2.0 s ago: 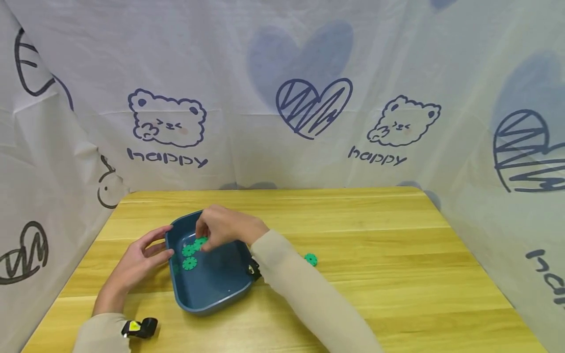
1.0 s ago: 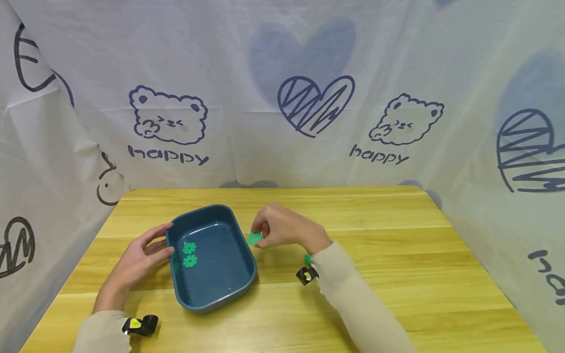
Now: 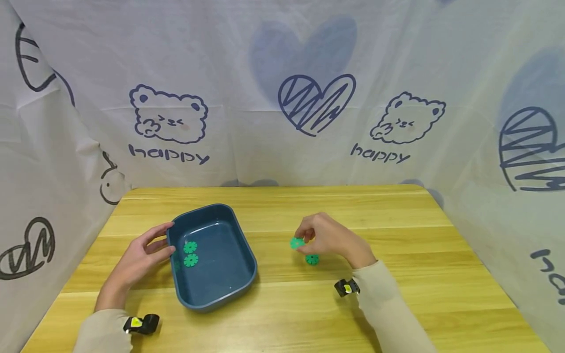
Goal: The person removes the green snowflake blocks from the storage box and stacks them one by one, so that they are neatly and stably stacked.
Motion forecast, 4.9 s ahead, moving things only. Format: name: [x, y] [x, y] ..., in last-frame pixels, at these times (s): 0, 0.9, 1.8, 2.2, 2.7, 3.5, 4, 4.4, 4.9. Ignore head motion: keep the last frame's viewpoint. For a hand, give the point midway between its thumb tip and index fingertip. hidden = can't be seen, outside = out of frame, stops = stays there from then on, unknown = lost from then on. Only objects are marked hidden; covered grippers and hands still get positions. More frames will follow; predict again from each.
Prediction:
green snowflake block: [298, 243] [311, 253] stops
right hand: [294, 243] [305, 251] stops

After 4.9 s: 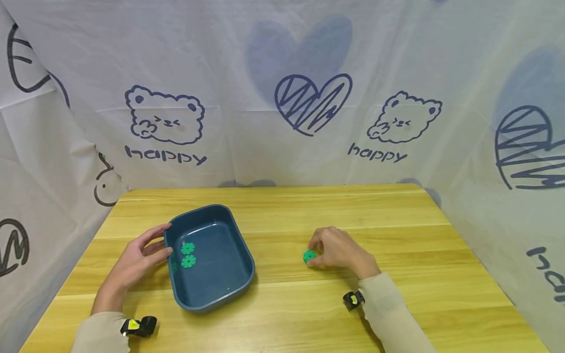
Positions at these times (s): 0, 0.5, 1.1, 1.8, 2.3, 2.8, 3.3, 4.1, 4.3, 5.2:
green snowflake block: [187, 248] [187, 248] [187, 248] [187, 248] [187, 248] [187, 249] [190, 252] [196, 255] [196, 254] [208, 239]
right hand: [305, 254] [295, 245] [249, 229] [205, 235] [193, 239] [190, 244] [193, 248] [199, 250] [199, 249] [212, 236]

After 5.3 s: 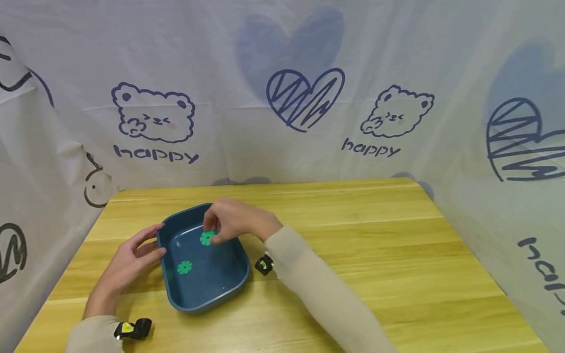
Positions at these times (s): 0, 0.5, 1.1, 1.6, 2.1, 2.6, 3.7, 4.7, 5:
green snowflake block: [207, 238] [236, 239] [264, 238] [283, 242] [298, 243] [303, 245] [305, 252] stops
right hand: [211, 235] [238, 235] [264, 236] [283, 240] [296, 241] [300, 244] [303, 250] stops

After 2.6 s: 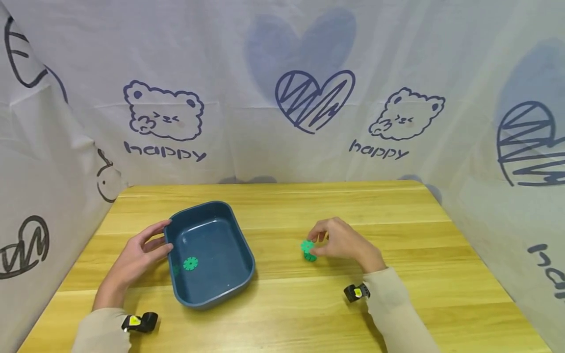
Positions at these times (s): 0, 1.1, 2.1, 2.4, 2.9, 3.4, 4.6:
right hand: [305, 245] [308, 251] [308, 251] [308, 252] [308, 252] [308, 251] [276, 236]

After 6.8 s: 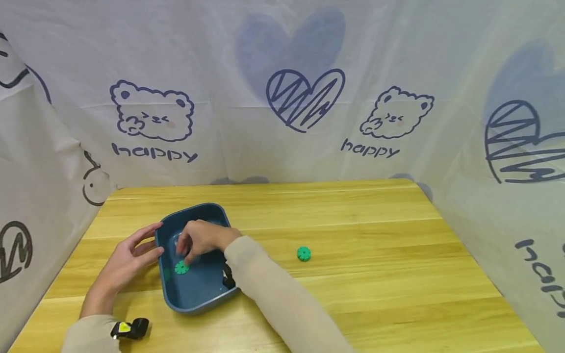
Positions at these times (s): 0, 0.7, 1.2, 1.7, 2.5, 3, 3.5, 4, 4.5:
green snowflake block: [182, 268] [181, 264] [185, 262] [189, 243] [244, 236] [280, 234] [299, 242] [302, 249] [303, 252]
right hand: [185, 257] [185, 262] [189, 258] [194, 239] [248, 231] [279, 232] [298, 241] [301, 247] [301, 249]

